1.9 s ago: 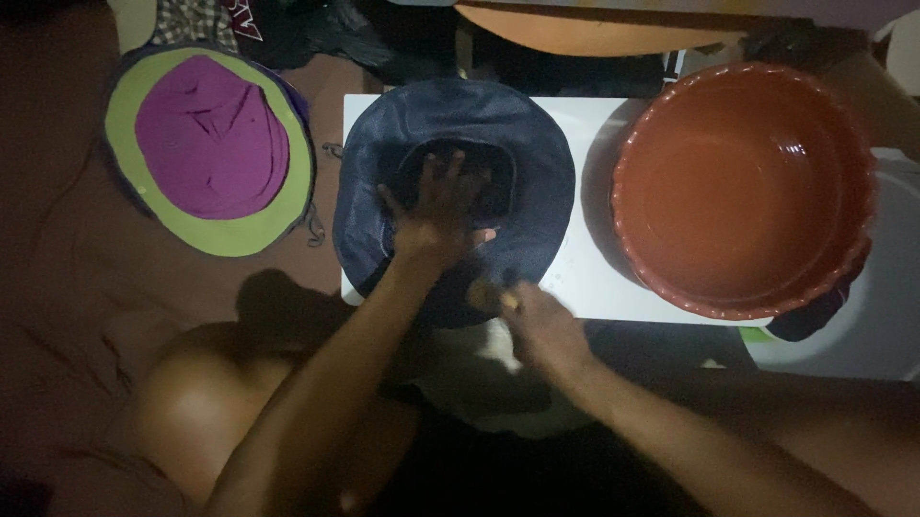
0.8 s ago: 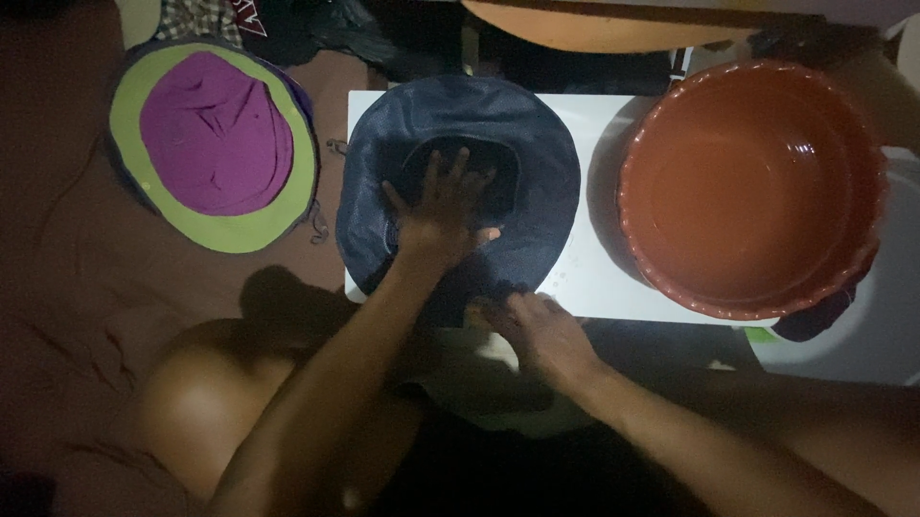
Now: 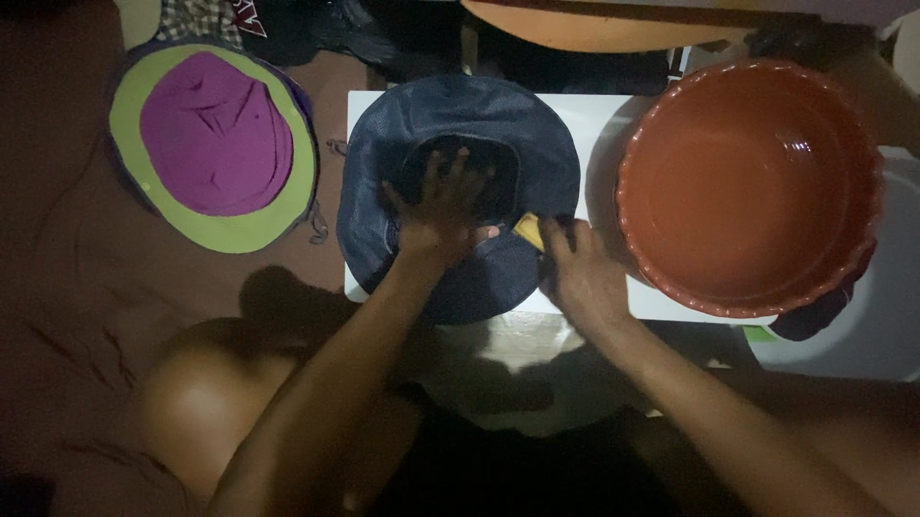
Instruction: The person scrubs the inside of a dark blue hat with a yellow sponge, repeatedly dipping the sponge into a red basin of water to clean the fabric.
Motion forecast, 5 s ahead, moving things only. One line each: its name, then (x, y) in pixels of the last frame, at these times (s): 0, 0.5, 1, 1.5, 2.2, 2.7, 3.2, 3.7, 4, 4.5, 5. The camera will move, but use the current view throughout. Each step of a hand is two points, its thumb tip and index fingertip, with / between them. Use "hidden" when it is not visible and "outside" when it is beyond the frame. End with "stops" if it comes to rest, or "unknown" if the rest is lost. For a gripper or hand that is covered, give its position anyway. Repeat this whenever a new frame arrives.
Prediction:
yellow scrub brush: (535, 233) (529, 236) (528, 228) (522, 245) (487, 304) (482, 308) (478, 317) (759, 134) (727, 157) (735, 147) (748, 150)
right hand: (545, 271)/(547, 222) (539, 264)/(537, 226) (539, 260)/(539, 214) (535, 280)/(532, 253) (507, 306)/(509, 314) (495, 313)/(502, 307) (490, 328)/(487, 307) (735, 160)/(775, 108) (749, 182)/(749, 149) (753, 179)/(760, 142) (760, 180)/(779, 133)

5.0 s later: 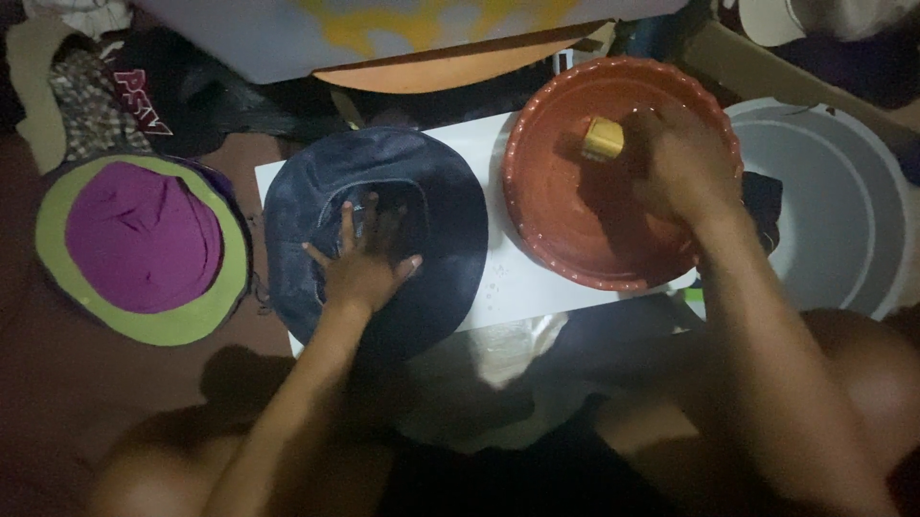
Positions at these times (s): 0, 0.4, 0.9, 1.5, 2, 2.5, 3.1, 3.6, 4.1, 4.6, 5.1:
yellow scrub brush: (609, 141) (569, 157) (437, 293) (454, 253) (443, 264) (439, 291) (426, 351) (431, 343) (422, 343) (420, 342) (414, 336)
right hand: (627, 164)/(628, 121) (581, 179)/(590, 153) (461, 313)/(463, 298) (465, 275)/(467, 243) (459, 292)/(456, 255) (464, 313)/(452, 282) (447, 360)/(437, 331) (445, 331)/(450, 333) (431, 344)/(440, 345) (429, 340)/(443, 340) (429, 341)/(437, 334)

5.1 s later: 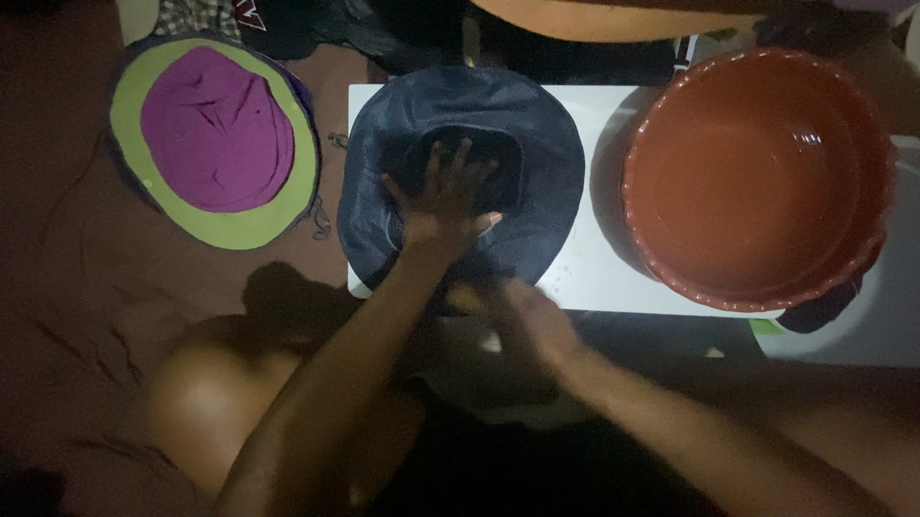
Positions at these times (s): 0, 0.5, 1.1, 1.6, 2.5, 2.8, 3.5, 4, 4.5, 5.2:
yellow scrub brush: (471, 299) (476, 284) (527, 230) (529, 229) (506, 269) (494, 298) (486, 293) (499, 256) (504, 240) (484, 281)
right hand: (488, 308)/(494, 302) (514, 300)/(509, 287) (541, 256)/(540, 219) (542, 256)/(540, 214) (531, 296)/(527, 263) (517, 310)/(516, 293) (513, 294)/(512, 285) (518, 272)/(519, 251) (531, 265)/(532, 244) (511, 282)/(508, 285)

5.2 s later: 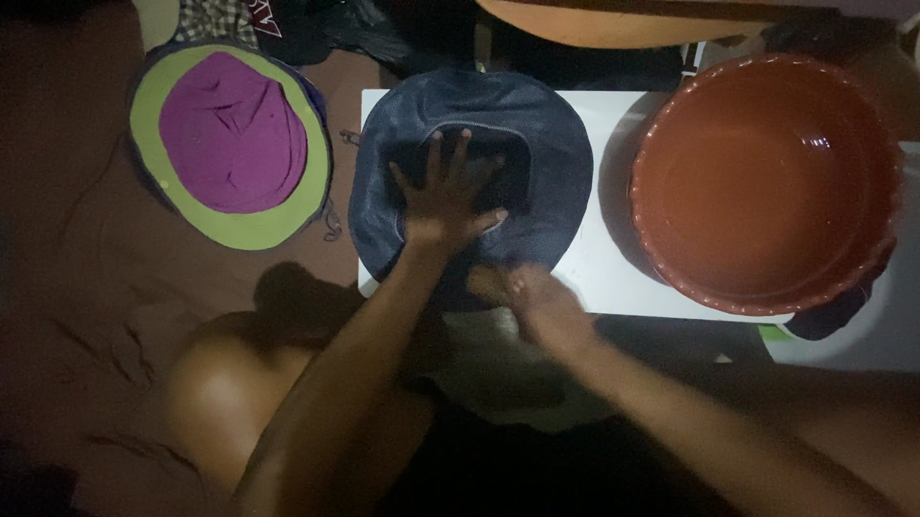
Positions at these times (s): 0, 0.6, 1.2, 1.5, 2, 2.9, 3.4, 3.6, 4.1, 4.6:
yellow scrub brush: (492, 283) (474, 312) (512, 255) (477, 312) (489, 299) (507, 253) (496, 268) (465, 322) (506, 261) (492, 283)
right hand: (519, 284)/(516, 286) (498, 324)/(499, 315) (534, 283)/(535, 253) (489, 314)/(493, 301) (502, 308)/(511, 303) (527, 279)/(519, 245) (524, 295)/(517, 268) (493, 319)/(495, 316) (535, 289)/(534, 269) (515, 276)/(510, 277)

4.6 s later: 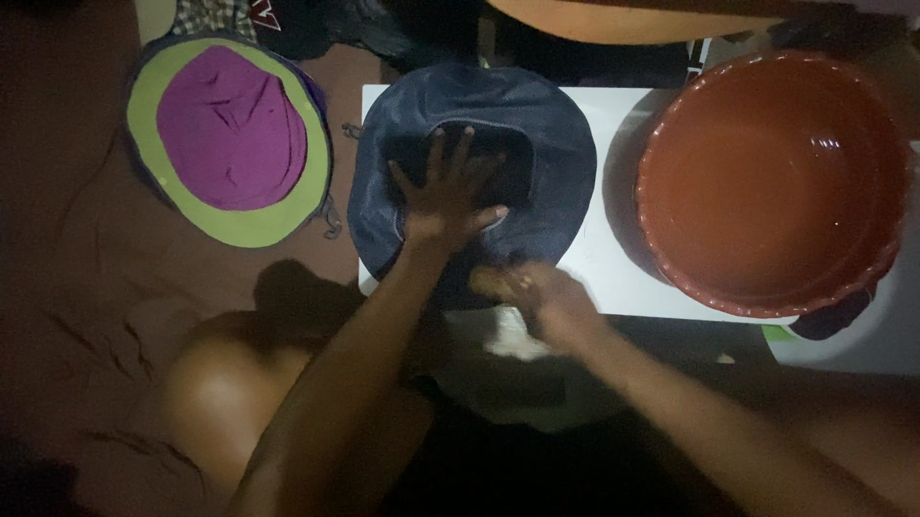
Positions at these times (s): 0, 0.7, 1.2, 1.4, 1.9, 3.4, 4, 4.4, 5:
yellow scrub brush: (494, 283) (527, 238) (530, 236) (513, 263) (515, 255) (508, 262) (474, 309) (509, 265) (477, 305)
right hand: (517, 277)/(512, 277) (552, 256)/(560, 246) (539, 257)/(549, 238) (534, 291)/(535, 270) (524, 286)/(534, 264) (522, 288)/(521, 251) (487, 313)/(492, 306) (537, 273)/(545, 244) (499, 328)/(487, 299)

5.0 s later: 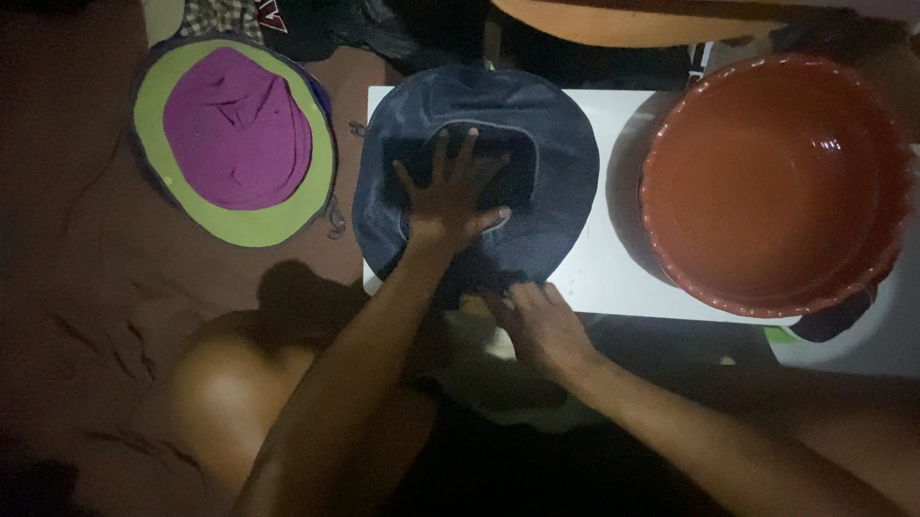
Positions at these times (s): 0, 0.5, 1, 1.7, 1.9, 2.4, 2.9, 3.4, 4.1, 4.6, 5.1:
yellow scrub brush: (480, 304) (485, 298) (544, 220) (503, 265) (517, 235) (488, 267) (479, 293) (747, 153) (733, 159) (811, 133) (763, 155)
left hand: (504, 212)/(507, 158) (506, 211)/(503, 159) (487, 246)/(493, 167) (483, 225)/(493, 167) (486, 222)/(494, 166) (488, 223)/(494, 166) (486, 229)/(495, 167) (483, 235)/(495, 166) (490, 229)/(496, 165) stops
right hand: (503, 328)/(491, 299) (506, 322)/(499, 298) (548, 250)/(554, 205) (525, 285)/(519, 260) (534, 262)/(528, 225) (505, 275)/(508, 264) (497, 303)/(499, 290) (785, 189)/(762, 162) (776, 173)/(764, 196) (817, 177)/(823, 113) (780, 189)/(790, 195)

